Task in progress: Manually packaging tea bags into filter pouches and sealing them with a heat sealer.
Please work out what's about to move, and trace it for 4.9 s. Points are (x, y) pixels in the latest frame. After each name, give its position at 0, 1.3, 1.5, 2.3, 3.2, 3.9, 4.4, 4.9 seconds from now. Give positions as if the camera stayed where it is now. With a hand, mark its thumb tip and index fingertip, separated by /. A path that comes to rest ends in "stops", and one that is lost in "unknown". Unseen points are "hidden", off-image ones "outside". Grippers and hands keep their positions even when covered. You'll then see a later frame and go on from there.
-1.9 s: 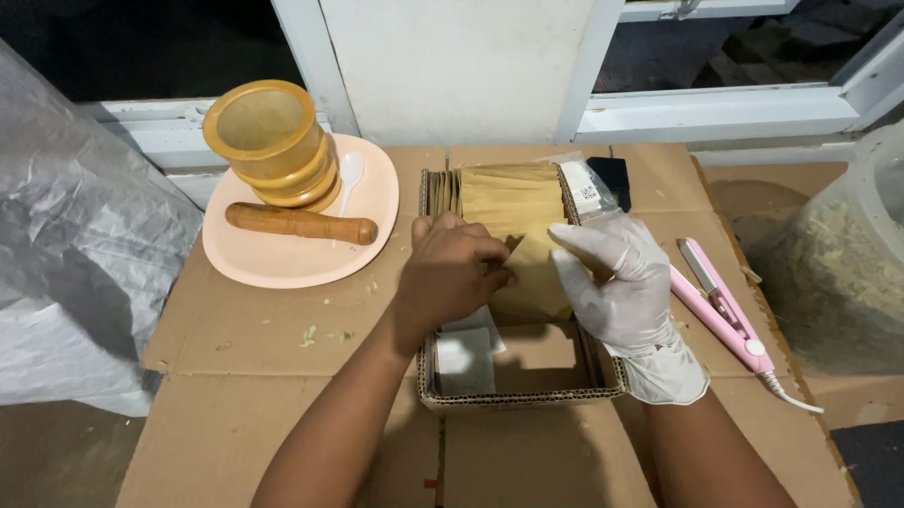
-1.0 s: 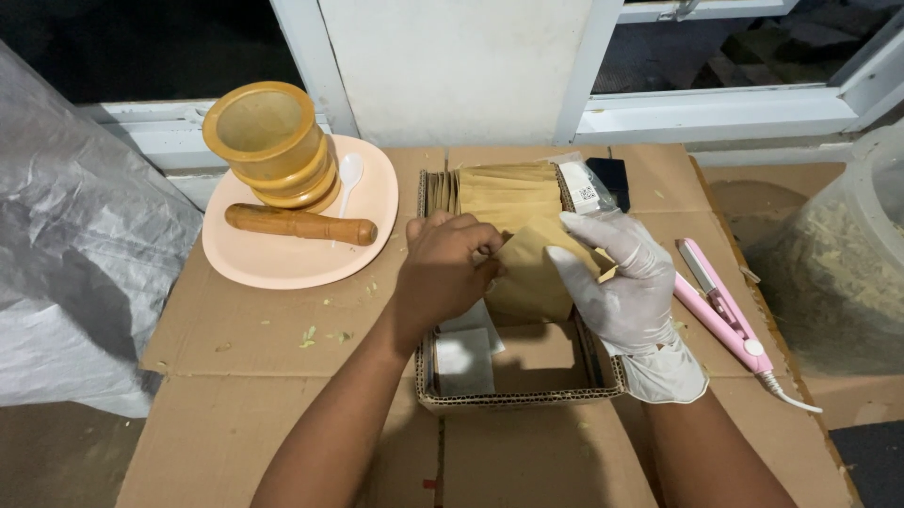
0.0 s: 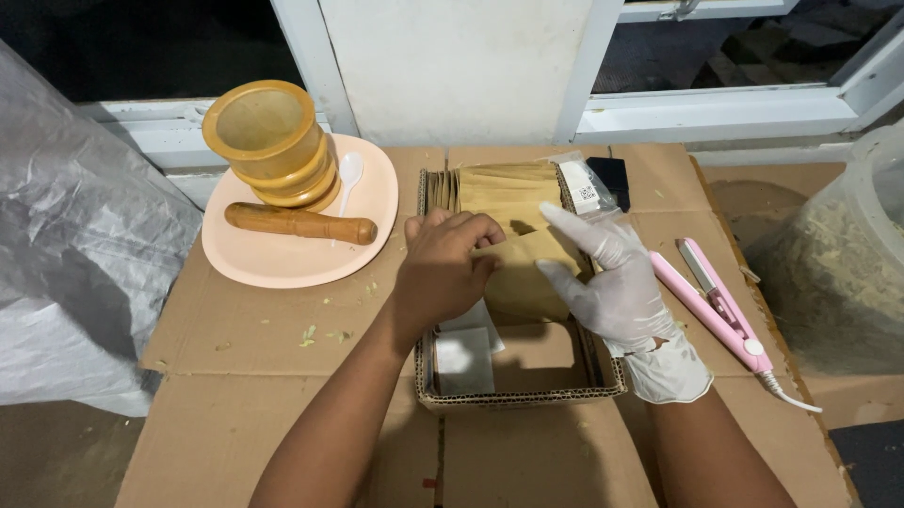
brown kraft paper pouch: (528, 274) (529, 275) (530, 275) (525, 285) (523, 285) (519, 288) (501, 293) (501, 293)
left hand: (498, 262)/(496, 251) (509, 254)/(506, 246) (508, 266)/(505, 244) (501, 271)/(503, 262) (490, 278)/(491, 264) (493, 277)/(493, 267) (496, 237)/(491, 229) (451, 282)/(459, 272)
right hand: (543, 267)/(550, 210) (535, 265)/(545, 216) (533, 264)/(541, 217) (539, 283)/(537, 249) (543, 280)/(542, 251) (543, 331)/(535, 323) (536, 283)/(528, 257) (529, 298)/(512, 273)

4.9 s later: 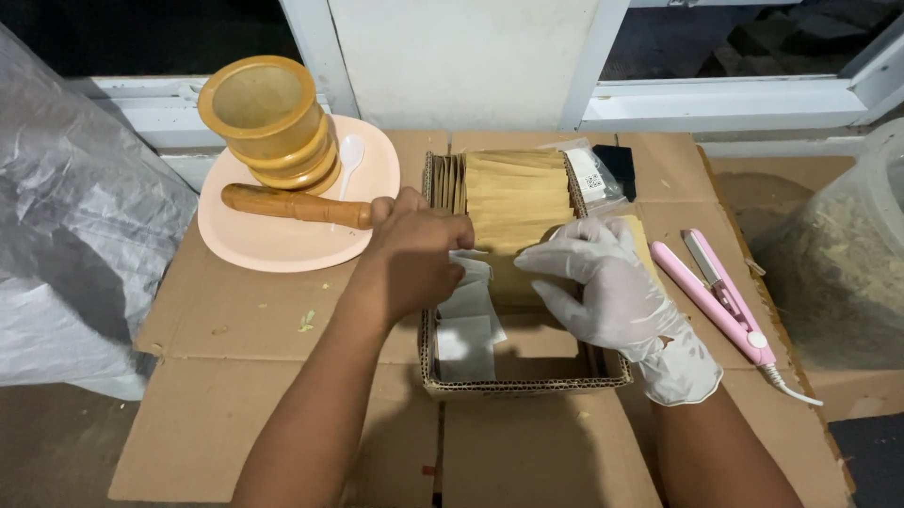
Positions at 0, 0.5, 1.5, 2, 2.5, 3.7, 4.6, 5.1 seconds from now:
white tea bag with string: (472, 260) (472, 260) (468, 252) (475, 236) (529, 252) (535, 292) (520, 260) (536, 286)
left hand: (455, 272)/(464, 261) (454, 275)/(456, 268) (435, 250)/(438, 254) (444, 232)/(450, 240) (505, 236)/(497, 224) (454, 278)/(450, 280) (444, 302)/(443, 306) (472, 285)/(465, 276)
right hand: (536, 289)/(518, 263) (539, 296)/(528, 282) (537, 297)/(527, 279) (536, 297)/(526, 278) (556, 274)/(541, 247) (546, 282)/(533, 267) (558, 256)/(553, 248) (561, 269)/(555, 259)

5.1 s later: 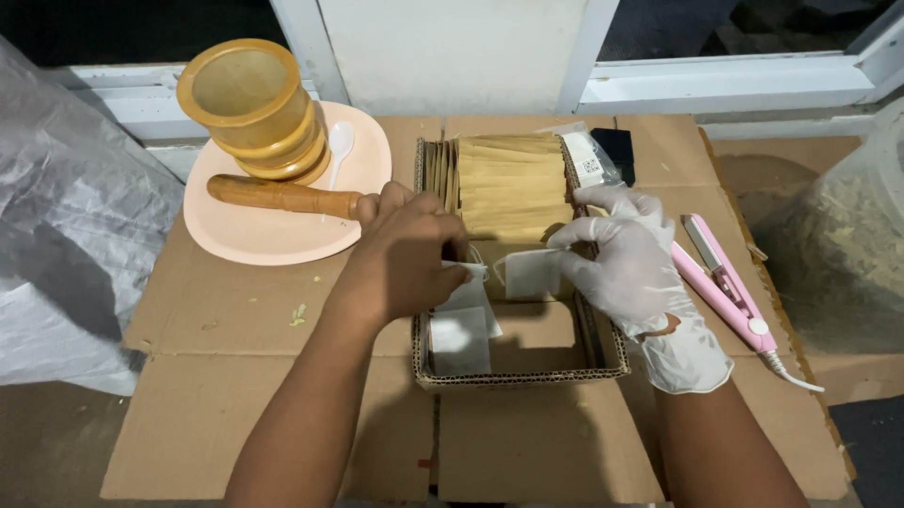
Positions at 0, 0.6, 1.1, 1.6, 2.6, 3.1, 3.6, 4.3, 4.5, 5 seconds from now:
left hand: (467, 274)/(459, 265) (506, 274)/(502, 248) (536, 301)/(526, 212) (542, 312)/(524, 220) (540, 317)/(523, 223) (540, 316)/(521, 227) (534, 320)/(521, 224) (535, 322)/(517, 208) (540, 326)/(516, 203) (541, 327)/(516, 210)
right hand: (559, 256)/(553, 246) (551, 267)/(552, 244) (531, 274)/(526, 228) (531, 275)/(524, 237) (530, 276)/(522, 239) (529, 277)/(523, 243) (530, 276)/(525, 242) (527, 276)/(523, 233) (522, 281)/(521, 213) (526, 279)/(523, 218)

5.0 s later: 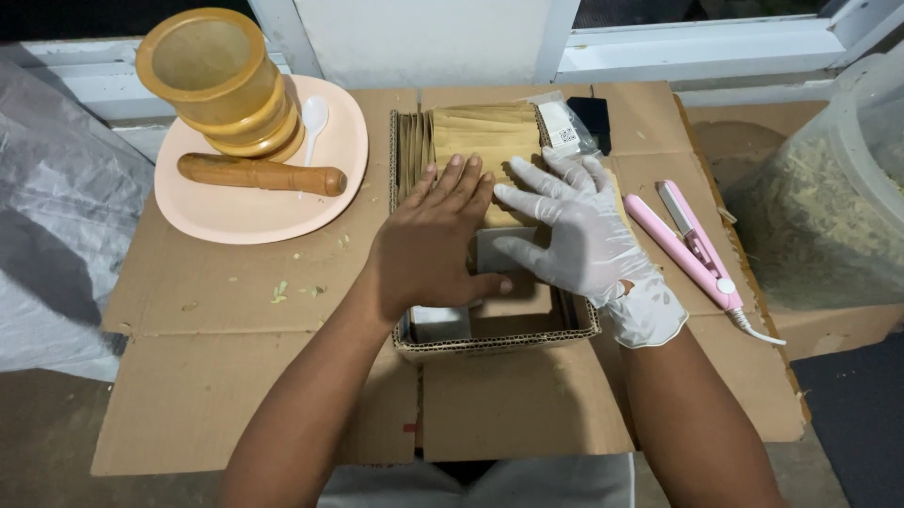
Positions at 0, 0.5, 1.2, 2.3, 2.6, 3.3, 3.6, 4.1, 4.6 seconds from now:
pink heat sealer: (691, 250) (691, 250) (711, 225) (587, 179) (575, 187) (560, 208) (559, 200) (555, 205) (557, 208)
left hand: (517, 294)/(490, 179) (506, 270)/(506, 179) (667, 225)/(670, 187) (503, 239)/(491, 180) (492, 243)/(477, 225) (480, 217)/(474, 209) (479, 224)/(471, 214) (479, 217)/(475, 208) (487, 224)/(477, 200)
right hand: (503, 248)/(498, 188) (534, 210)/(533, 183) (678, 225)/(712, 206) (542, 201)/(571, 135) (537, 204)/(560, 154) (534, 228)/(540, 192) (532, 211)/(543, 180) (532, 227)/(539, 185) (538, 227)/(546, 190)

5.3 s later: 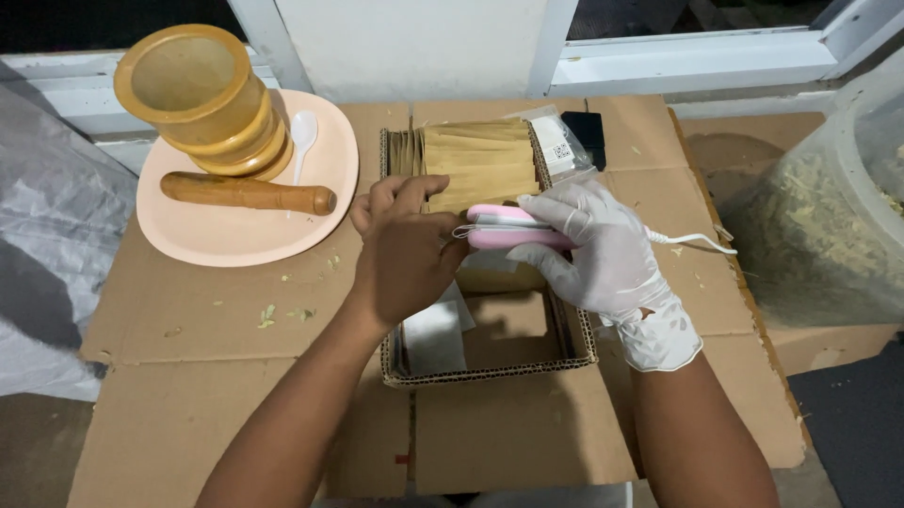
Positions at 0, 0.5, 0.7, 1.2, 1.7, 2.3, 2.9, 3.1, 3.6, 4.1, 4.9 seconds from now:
pink heat sealer: (534, 229) (532, 227) (532, 226) (533, 228) (520, 217) stops
left hand: (468, 240)/(459, 240) (466, 237)/(458, 237) (467, 238)/(459, 237) (493, 247)/(472, 206) (476, 233)/(463, 212) stops
right hand: (515, 252)/(520, 201) (514, 248)/(517, 201) (512, 247)/(517, 203) (518, 244)/(520, 206) (508, 234)/(519, 176) (511, 223)/(504, 171) (513, 226)/(506, 175) (512, 225)/(505, 175) (511, 226)/(504, 177) (507, 229)/(504, 178) (499, 246)/(505, 179)

